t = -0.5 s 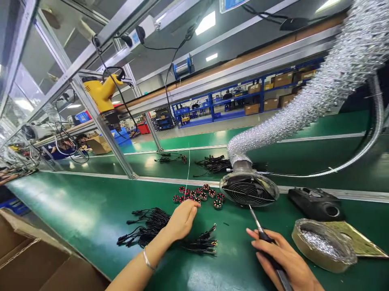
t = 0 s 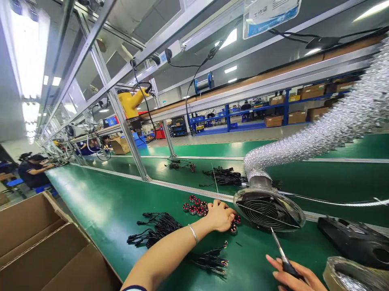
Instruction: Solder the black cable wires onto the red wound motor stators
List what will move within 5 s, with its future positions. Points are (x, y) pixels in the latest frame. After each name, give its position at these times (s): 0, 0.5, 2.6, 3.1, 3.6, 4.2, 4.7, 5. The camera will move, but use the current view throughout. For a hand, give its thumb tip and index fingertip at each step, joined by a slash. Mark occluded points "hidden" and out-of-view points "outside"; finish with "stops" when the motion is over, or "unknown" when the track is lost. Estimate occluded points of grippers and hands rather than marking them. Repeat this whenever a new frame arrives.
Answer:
soldering iron: (295, 280) (296, 274) hidden hidden outside outside outside outside
solder wire: (216, 183) (233, 201) (217, 164) (219, 162) (219, 163) (217, 190) (206, 181) (235, 192)
handful of red wound stators: (230, 220) (265, 272) (250, 253) stops
black cable: hidden hidden hidden hidden hidden (198, 257) (176, 198) (197, 256)
left hand: (235, 217)/(236, 214) (260, 253)/(269, 257) outside outside outside (194, 258)/(198, 256) (177, 199)/(173, 206) (205, 258)/(201, 263)

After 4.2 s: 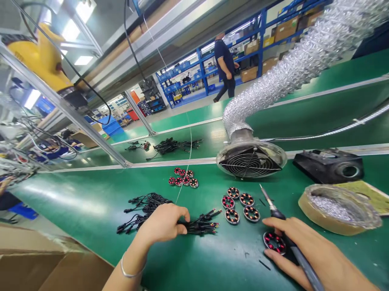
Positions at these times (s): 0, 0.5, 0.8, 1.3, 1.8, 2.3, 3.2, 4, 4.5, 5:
soldering iron: (291, 239) (286, 237) (296, 246) (313, 268) (302, 253) (292, 251) (299, 248) (376, 263) (373, 248) (367, 250)
solder wire: (190, 158) (180, 150) (212, 154) (233, 146) (195, 151) (203, 146) (199, 155) (200, 156) (203, 159) (203, 162)
red wound motor stator: (275, 242) (273, 241) (273, 241) (269, 239) (265, 236) (260, 233) (270, 239) (279, 241) stops
black cable: (190, 225) (152, 179) (183, 231) (258, 251) (259, 241) (252, 231) (252, 235) (250, 233) (254, 234) (253, 235)
left hand: (185, 228)/(189, 224) (153, 179)/(152, 187) (193, 230)/(189, 236) (253, 247)/(259, 257) (265, 231)/(258, 254) (259, 227)/(252, 237) (259, 236)/(254, 246) (256, 228)/(249, 238) (257, 229)/(251, 239) (255, 229)/(251, 240)
right hand: (271, 242)/(263, 222) (269, 242)/(261, 220) (273, 245)/(265, 221) (280, 250)/(278, 244) (276, 243)/(267, 223) (266, 236)/(260, 224) (272, 229)/(262, 222) (308, 234)/(290, 210) (323, 243)/(307, 235) (317, 245)/(301, 238)

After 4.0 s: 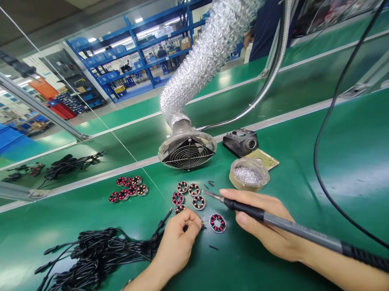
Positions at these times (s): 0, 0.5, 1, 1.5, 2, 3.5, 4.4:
soldering iron: (270, 219) (268, 204) (265, 206) (270, 207) (270, 210) (235, 230) (280, 235)
solder wire: (137, 160) (141, 162) (143, 166) (144, 167) (145, 168) (137, 168) (137, 167)
right hand: (234, 211)/(220, 195) (243, 213)/(234, 211) (241, 216)/(230, 215) (242, 214)/(233, 213) (233, 206)/(221, 200) (215, 219)/(204, 218) (247, 232)/(234, 233)

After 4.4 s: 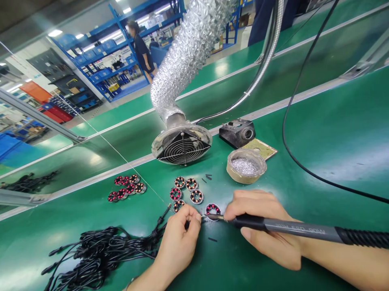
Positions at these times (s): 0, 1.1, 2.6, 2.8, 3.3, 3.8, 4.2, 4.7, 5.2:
soldering iron: (277, 226) (262, 221) (232, 235) (236, 228) (233, 228) (232, 232) (236, 225) (229, 222) (231, 219)
solder wire: (131, 166) (131, 167) (126, 161) stops
red wound motor stator: (213, 212) (213, 212) hidden (209, 219) (208, 222) (211, 219) (212, 217) (210, 213) (210, 212)
left hand: (198, 212)/(197, 225) (199, 211)/(197, 227) (203, 223)/(204, 233) (201, 223)/(202, 232) (202, 220)/(204, 231) (203, 218)/(202, 231) (207, 214)/(198, 229) (203, 212)/(195, 221) (202, 213)/(194, 221)
right hand: (244, 224)/(229, 226) (230, 211)/(215, 199) (212, 219)/(199, 223) (214, 217)/(200, 216) (213, 220)/(198, 220) (215, 224)/(200, 225) (218, 223)/(201, 217) (214, 217)/(196, 209) (213, 212)/(197, 205)

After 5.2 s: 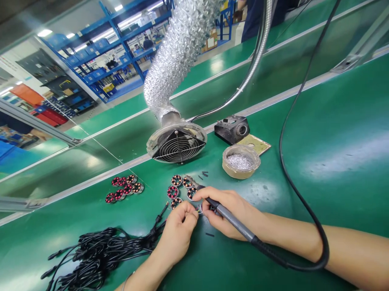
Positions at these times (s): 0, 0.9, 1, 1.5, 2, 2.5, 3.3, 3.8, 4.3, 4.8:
soldering iron: (226, 213) (271, 213) (271, 213) (269, 215) (283, 216) (310, 212) (227, 216) (224, 217) (232, 228) (244, 207)
solder wire: (122, 162) (120, 161) (120, 162) (121, 163) (119, 161) (116, 159) (120, 153) (122, 161) (149, 131) (140, 149)
red wound motor stator: (206, 208) (208, 208) (208, 208) (208, 208) (208, 208) (208, 208) (205, 212) (207, 213) (218, 226) (232, 241)
black cable: (196, 213) (196, 214) (195, 214) (195, 214) (196, 214) (193, 215) (189, 217) (190, 220) (198, 236) (192, 251)
left hand: (198, 209)/(191, 218) (199, 212)/(192, 221) (200, 212)/(193, 221) (201, 210)/(193, 222) (201, 212)/(194, 221) (200, 206)/(194, 220) (202, 210)/(200, 225) (198, 214)/(202, 226) (194, 230)/(207, 237) (199, 222)/(204, 225)
right hand: (209, 208)/(194, 202) (237, 217)/(226, 218) (238, 217)/(227, 218) (237, 218)/(226, 222) (244, 209)/(229, 206) (272, 188)/(261, 179) (211, 212)/(200, 210) (208, 211)/(197, 210) (221, 226)/(203, 221) (224, 200)/(211, 193)

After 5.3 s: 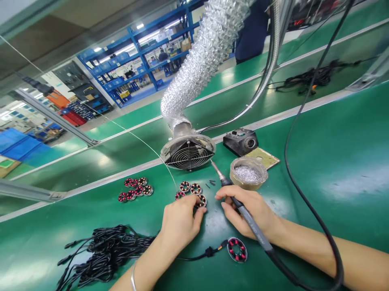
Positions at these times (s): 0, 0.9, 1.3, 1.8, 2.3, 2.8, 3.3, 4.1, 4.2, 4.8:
soldering iron: (244, 213) (232, 219) (230, 224) (232, 224) (233, 221) (228, 221) (230, 222) (228, 222) (231, 222) (235, 224)
solder wire: (155, 152) (143, 164) (147, 163) (144, 165) (137, 155) (128, 168) (116, 165) (79, 187) (152, 156) (169, 149)
red wound motor stator: (201, 202) (212, 218) (213, 221) (214, 222) (215, 220) (211, 222) (212, 222) (212, 223) (211, 224) hidden
black cable: (198, 256) (198, 256) (198, 256) (198, 256) (198, 256) (198, 256) (157, 287) outside stops
black cable: hidden hidden hidden hidden hidden hidden hidden (6, 262) (145, 250) (193, 238)
left hand: (200, 205)/(201, 204) (196, 211)/(204, 220) (201, 213)/(201, 221) (209, 218)/(202, 229) (213, 230)/(212, 240) (139, 233)/(145, 226) outside/(123, 290) (37, 265)/(34, 271) (146, 245)/(147, 253) (184, 218)/(192, 218)
right hand: (228, 201)/(219, 197) (220, 224)/(206, 206) (221, 229)/(207, 216) (222, 228)/(209, 216) (221, 221)/(208, 215) (214, 223)/(205, 214) (216, 222)/(204, 215) (215, 224)/(204, 216) (217, 223)/(207, 213) (214, 221)/(210, 217)

